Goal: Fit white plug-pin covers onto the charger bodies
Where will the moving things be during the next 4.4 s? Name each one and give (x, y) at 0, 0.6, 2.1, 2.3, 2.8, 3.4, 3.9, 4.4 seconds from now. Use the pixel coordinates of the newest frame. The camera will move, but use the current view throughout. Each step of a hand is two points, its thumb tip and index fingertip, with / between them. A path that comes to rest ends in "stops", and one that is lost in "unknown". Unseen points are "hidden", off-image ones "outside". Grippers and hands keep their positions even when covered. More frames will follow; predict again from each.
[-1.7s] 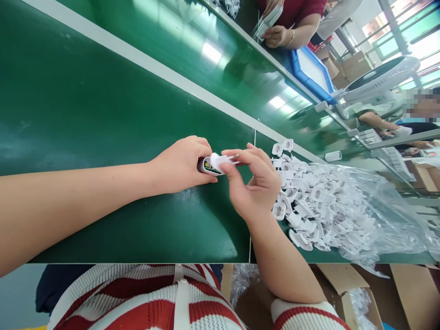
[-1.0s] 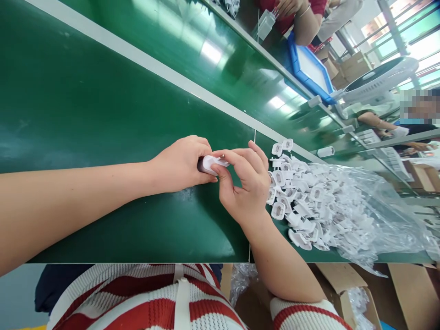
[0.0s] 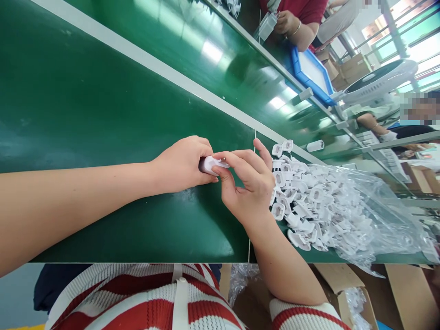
white charger body: (206, 166) (205, 167) (213, 152) (218, 88) (158, 20) stops
white plug-pin cover: (214, 164) (214, 168) (215, 139) (218, 79) outside stops
white charger body: (316, 146) (316, 146) (316, 146) (316, 146) (316, 146) (308, 112) (243, 179) (228, 172)
white plug-pin cover: hidden hidden hidden hidden hidden (295, 142) (252, 163) (241, 162)
left hand: (218, 179)/(212, 175) (219, 181)/(210, 176) (227, 164)/(216, 149) (231, 105)/(218, 89) (247, 48)/(219, 11) (274, 119)/(268, 111) (225, 184)/(220, 166) (220, 182)/(220, 168)
right hand: (224, 162)/(214, 161) (227, 162)/(216, 166) (260, 148)/(273, 136) (267, 155)/(280, 146) (271, 160)/(263, 147) (295, 144)/(300, 129) (260, 166)/(252, 146) (260, 158)/(257, 160)

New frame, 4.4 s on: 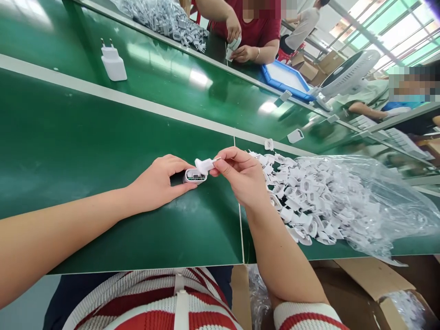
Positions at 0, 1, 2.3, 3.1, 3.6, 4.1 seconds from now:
white charger body: (195, 176) (186, 180) (184, 182) (250, 141) (180, 78) (33, 45)
white plug-pin cover: (204, 166) (192, 177) (189, 180) (254, 116) (177, 67) (167, 56)
white charger body: (295, 136) (295, 136) (295, 136) (295, 136) (295, 136) (232, 105)
left hand: (198, 186)/(198, 174) (198, 187)/(199, 179) (199, 188)/(198, 176) (221, 132)/(216, 131) (182, 78)/(155, 57) (235, 113)/(230, 108)
right hand: (216, 159)/(219, 161) (202, 177)/(195, 171) (201, 175)/(195, 173) (250, 162)/(248, 156) (256, 159)/(249, 152) (257, 141)/(254, 134)

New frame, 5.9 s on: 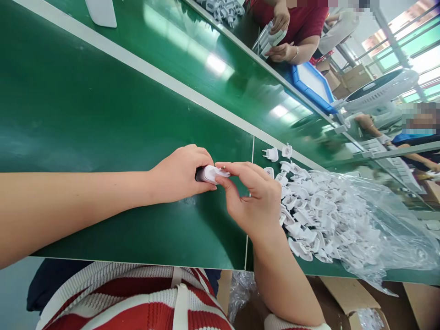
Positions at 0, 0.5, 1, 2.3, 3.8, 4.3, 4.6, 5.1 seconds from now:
white charger body: (202, 174) (202, 175) (247, 186) (229, 191) (237, 193) (229, 186) (236, 190) (204, 53)
white plug-pin cover: (213, 173) (213, 175) (246, 156) (238, 164) (245, 168) (231, 163) (228, 159) (192, 41)
left hand: (217, 187)/(216, 178) (218, 189)/(217, 178) (249, 189)/(235, 190) (259, 225)/(238, 197) (212, 219)/(253, 198) (212, 212)/(238, 195) (230, 180)/(222, 182) (206, 69)/(192, 58)
right hand: (226, 176)/(217, 170) (224, 176)/(213, 163) (228, 202)/(259, 156) (236, 204)/(249, 184) (226, 196)/(283, 189) (225, 191)/(237, 181) (222, 191)/(229, 173) (220, 181)/(232, 150)

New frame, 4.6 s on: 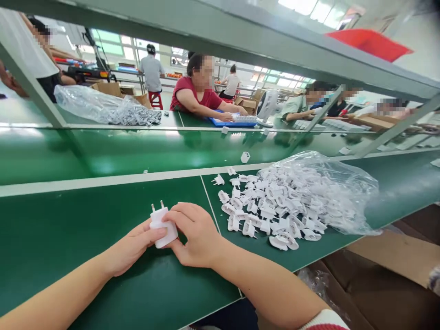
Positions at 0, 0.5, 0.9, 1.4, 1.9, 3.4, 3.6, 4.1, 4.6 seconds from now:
white charger body: (165, 233) (135, 163) (122, 158) (100, 163) (100, 163) (100, 163) (100, 163) hidden hidden
white plug-pin cover: (159, 215) (128, 159) (116, 153) (94, 155) (94, 155) (94, 155) hidden hidden hidden
white charger body: (245, 157) (245, 157) (245, 157) (245, 157) hidden (165, 226) (161, 228) (162, 229) (159, 231)
white plug-pin cover: hidden hidden hidden hidden hidden (168, 217) (160, 223) (162, 222) (158, 226)
left hand: (169, 226)/(174, 229) (143, 166)/(134, 164) (139, 160)/(102, 148) (230, 162)/(226, 156) (237, 157)/(233, 162) (171, 232)/(170, 224) (170, 232)/(171, 224) (170, 231)/(169, 228) (169, 232)/(170, 230)
right hand: (167, 237)/(162, 224) (167, 230)/(165, 207) (168, 234)/(172, 232) (216, 186)/(212, 175) (208, 194)/(208, 189) (168, 220)/(168, 214) (160, 225)/(161, 219) (163, 222)/(164, 218) (162, 225)/(160, 224)

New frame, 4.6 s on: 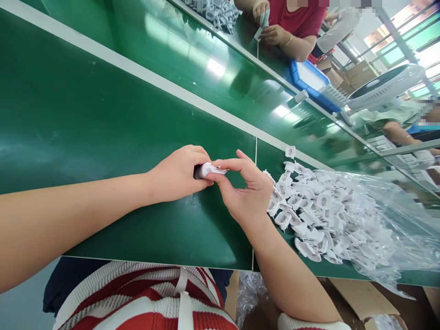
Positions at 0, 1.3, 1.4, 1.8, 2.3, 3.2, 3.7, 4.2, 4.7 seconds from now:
white plug-pin cover: (211, 170) (212, 170) (212, 172) (216, 169) (248, 180) (233, 181) (230, 170) (231, 164) (237, 179)
left hand: (214, 181)/(213, 178) (216, 190)/(214, 177) (217, 189)/(213, 178) (222, 186)/(217, 175) (223, 188)/(236, 173) (218, 190)/(214, 186) (225, 182)/(224, 169) (227, 179)/(224, 171) (216, 189)/(227, 176)
right hand: (215, 170)/(215, 169) (215, 172)/(211, 167) (216, 173)/(211, 168) (216, 170)/(216, 164) (243, 181)/(252, 173) (228, 181)/(227, 178) (227, 172)/(227, 160) (231, 165)/(231, 159) (232, 184)/(237, 177)

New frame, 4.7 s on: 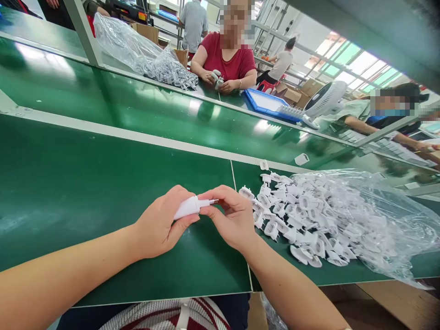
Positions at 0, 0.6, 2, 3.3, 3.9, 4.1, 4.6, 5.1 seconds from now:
white plug-pin cover: (202, 204) (201, 199) (188, 201) stops
left hand: (191, 215)/(197, 202) (201, 209)/(195, 201) (195, 210)/(191, 203) (195, 211)/(188, 205) stops
right hand: (200, 208)/(200, 202) (202, 198)/(196, 196) (192, 200)/(184, 196) stops

